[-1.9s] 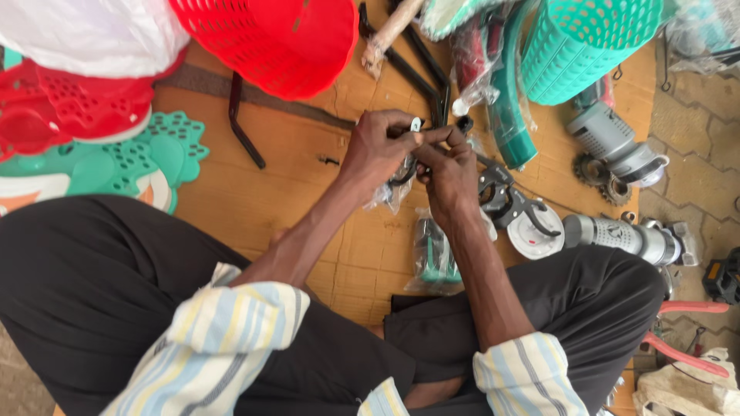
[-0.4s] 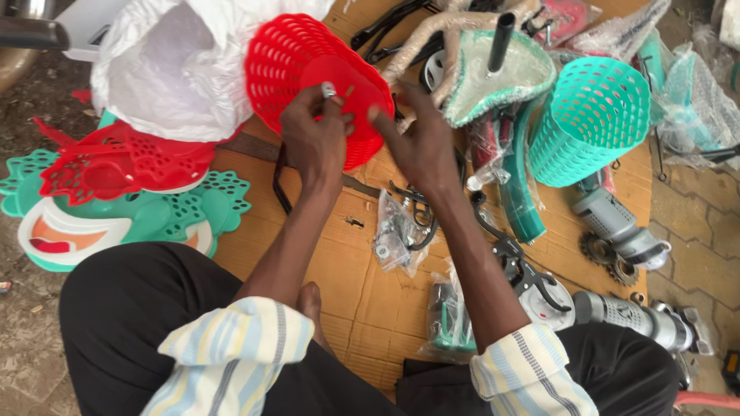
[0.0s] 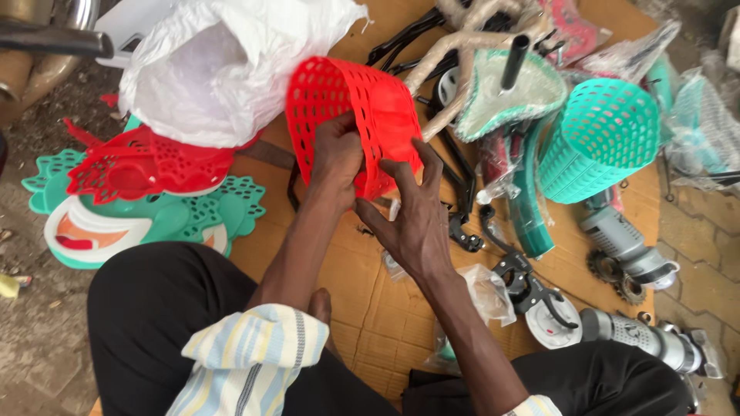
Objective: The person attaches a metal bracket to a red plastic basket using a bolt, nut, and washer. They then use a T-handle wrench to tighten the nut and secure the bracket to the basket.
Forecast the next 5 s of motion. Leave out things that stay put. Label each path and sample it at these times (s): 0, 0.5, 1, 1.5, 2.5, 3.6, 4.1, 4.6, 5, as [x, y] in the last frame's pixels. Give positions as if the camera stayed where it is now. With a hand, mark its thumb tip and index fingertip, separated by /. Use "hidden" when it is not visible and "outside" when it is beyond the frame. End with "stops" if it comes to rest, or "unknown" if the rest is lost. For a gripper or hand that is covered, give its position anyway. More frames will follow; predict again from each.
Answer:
red plastic basket: [353, 125] [350, 132] [349, 125] [350, 121] [354, 103] [366, 139] [358, 136] stops
black metal bracket with ring: hidden hidden hidden hidden [427, 212] [436, 195] [403, 158] [400, 141] [395, 143]
silver bolt with backing plate: hidden hidden hidden hidden [341, 99] [372, 124] [382, 126] [397, 123] [394, 128]
left hand: [380, 126]/[384, 107] [345, 130]/[346, 111] [343, 118]/[348, 101] [336, 107]/[347, 98] [342, 104]/[344, 96] [364, 126]/[373, 111] [373, 127]/[381, 123] [379, 126]/[388, 122] [381, 129]/[390, 128]
right hand: [363, 210]/[389, 166] [334, 210]/[371, 147] [330, 204]/[368, 138] [330, 198]/[368, 135] [438, 198]/[441, 194] [433, 200]/[432, 186] [411, 161]/[411, 161] [407, 143]/[401, 144] [404, 147]/[397, 150]

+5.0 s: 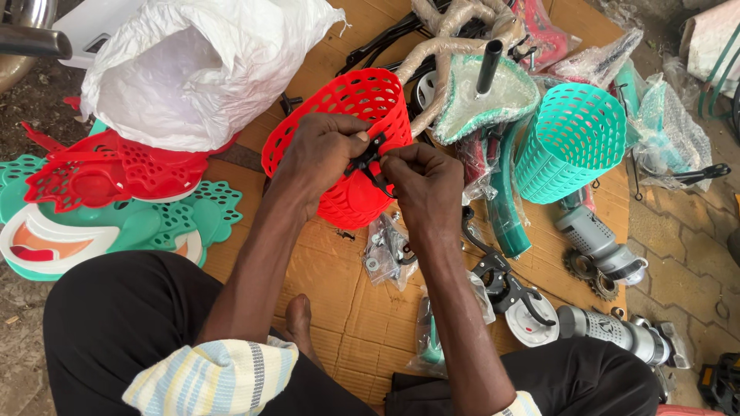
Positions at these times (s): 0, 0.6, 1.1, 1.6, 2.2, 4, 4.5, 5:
red plastic basket: [345, 144] [343, 145] [345, 149] [351, 148] [352, 146] [346, 114] stops
black metal bracket with ring: [372, 159] [387, 164] [389, 169] [400, 172] [397, 175] [381, 128] hidden hidden
silver bolt with backing plate: [377, 140] [383, 143] [388, 147] [395, 150] hidden hidden hidden hidden
left hand: [364, 141]/[373, 139] [372, 155]/[379, 131] [374, 159]/[361, 120] [377, 164]/[366, 128] [389, 164]/[371, 128] [392, 98]/[397, 64] [384, 132]/[370, 85] [377, 141]/[366, 102]
right hand: [386, 159]/[380, 162] [425, 151]/[409, 152] [439, 166]/[432, 178] [415, 155]/[415, 142] [405, 159]/[410, 150] [392, 96]/[395, 106] [388, 130]/[389, 136] [392, 133]/[394, 134]

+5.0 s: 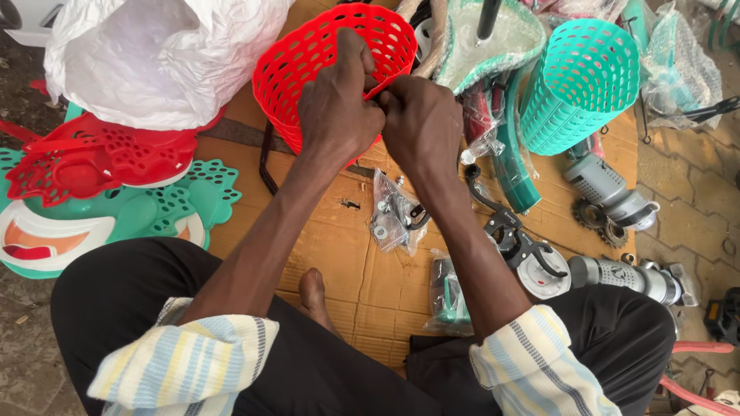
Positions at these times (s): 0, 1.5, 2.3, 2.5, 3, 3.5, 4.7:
red plastic basket: [333, 79] [366, 95] [372, 98] [370, 99] [369, 98] [391, 133] [356, 75]
black metal bracket with ring: hidden [421, 162] [429, 173] [429, 174] [429, 171] hidden [385, 100]
silver bolt with backing plate: hidden [412, 131] hidden hidden hidden [428, 168] hidden
small silver nut: hidden [445, 117] [434, 110] [434, 108] [435, 105] hidden [395, 79]
left hand: [373, 106]/[360, 62] [411, 85]/[408, 74] [429, 107]/[416, 108] [427, 100]/[413, 119] [426, 101]/[414, 115] [404, 93]/[400, 112] [364, 46]/[354, 53]
right hand: [390, 95]/[391, 96] [455, 123]/[454, 112] [436, 114]/[434, 104] [440, 103]/[428, 101] [442, 106]/[426, 98] [478, 124]/[468, 130] [399, 104]/[388, 106]

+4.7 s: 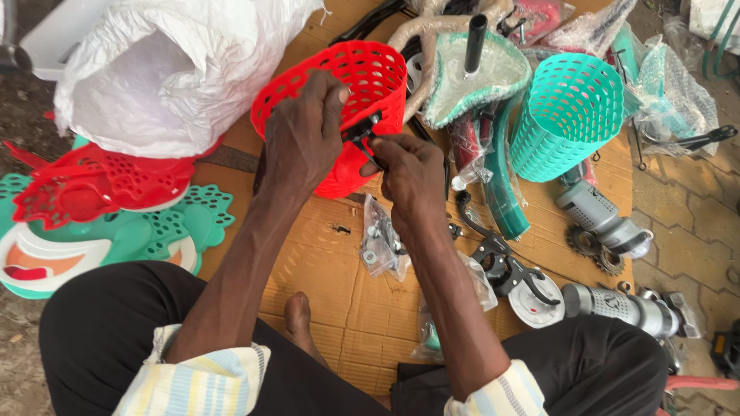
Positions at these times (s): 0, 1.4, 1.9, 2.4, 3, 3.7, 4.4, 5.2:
red plastic basket: [338, 113] [333, 117] [337, 118] [333, 118] [377, 149] [378, 157] [377, 169] [342, 130]
black metal bracket with ring: [365, 136] [357, 137] [378, 149] [371, 149] [393, 181] [416, 215] [408, 225] [383, 170]
silver bolt with backing plate: hidden hidden hidden hidden [414, 189] [416, 196] [403, 210] hidden
small silver nut: [375, 118] [367, 122] [383, 138] hidden hidden hidden hidden [390, 149]
left hand: [344, 89]/[335, 94] [340, 83]/[326, 85] [366, 117]/[349, 116] [367, 111]/[352, 104] [398, 200]/[381, 194] [381, 233]/[383, 222] [361, 241]/[357, 240] [361, 182]/[359, 173]
right hand: [379, 141]/[369, 141] [370, 145]/[369, 135] [375, 148]/[383, 149] [384, 136]/[390, 134] [417, 196]/[409, 209] [431, 203]/[427, 185] [427, 215]/[416, 202] [404, 174]/[394, 173]

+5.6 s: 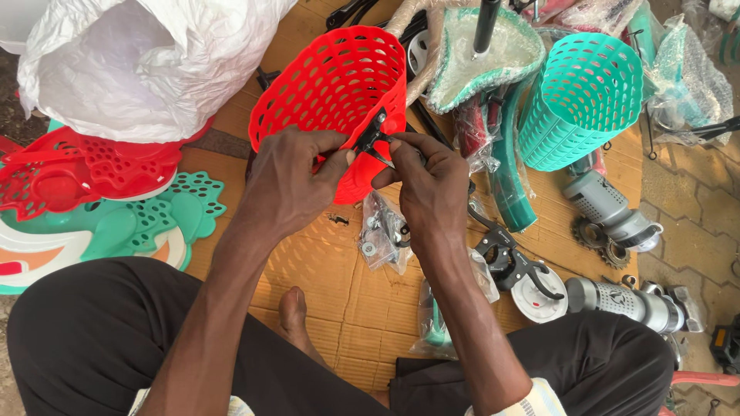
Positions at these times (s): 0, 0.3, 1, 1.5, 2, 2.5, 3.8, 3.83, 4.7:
left hand: [346, 155]/[340, 158] [347, 151]/[339, 147] [321, 108]/[333, 96] [348, 111]/[339, 119] [353, 118]/[339, 125] [344, 122]/[340, 131] [340, 125]/[336, 130] [340, 125]/[335, 130] [340, 133]/[341, 134]
right hand: [396, 143]/[389, 139] [396, 133]/[386, 133] stops

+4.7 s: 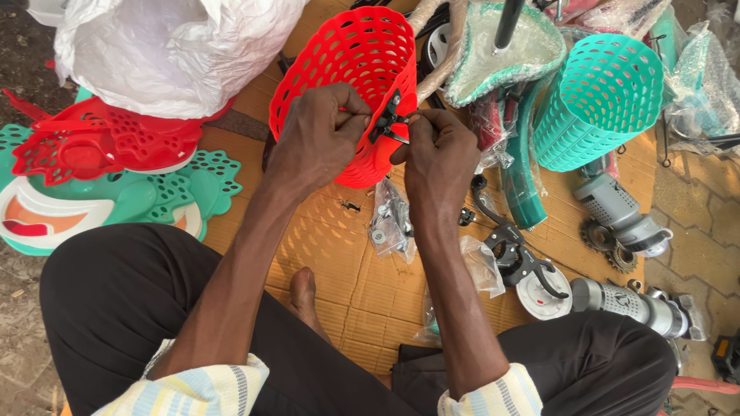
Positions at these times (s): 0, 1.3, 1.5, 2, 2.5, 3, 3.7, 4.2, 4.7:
black metal bracket with ring: [388, 120] [390, 116] [384, 114] [386, 114] [379, 110] [376, 109] [375, 109] [379, 108] [392, 116]
small silver nut: [397, 99] [394, 93] [388, 90] [387, 91] [380, 86] [377, 85] [379, 87] [385, 86] [403, 98]
left hand: [360, 119]/[360, 120] [362, 139]/[355, 119] [357, 134]/[350, 117] [363, 120]/[363, 120] [345, 121]/[354, 112] [355, 133]/[355, 116] [359, 131]/[339, 102] [360, 128]/[341, 107] [370, 133]/[354, 92]
right hand: [417, 116]/[409, 120] [413, 110]/[405, 111] [410, 109]/[406, 105] [411, 105]/[406, 104] [406, 98]/[402, 100] [403, 98]/[398, 101] [405, 100]/[397, 107] [407, 101]/[398, 111] [402, 123]/[394, 125]

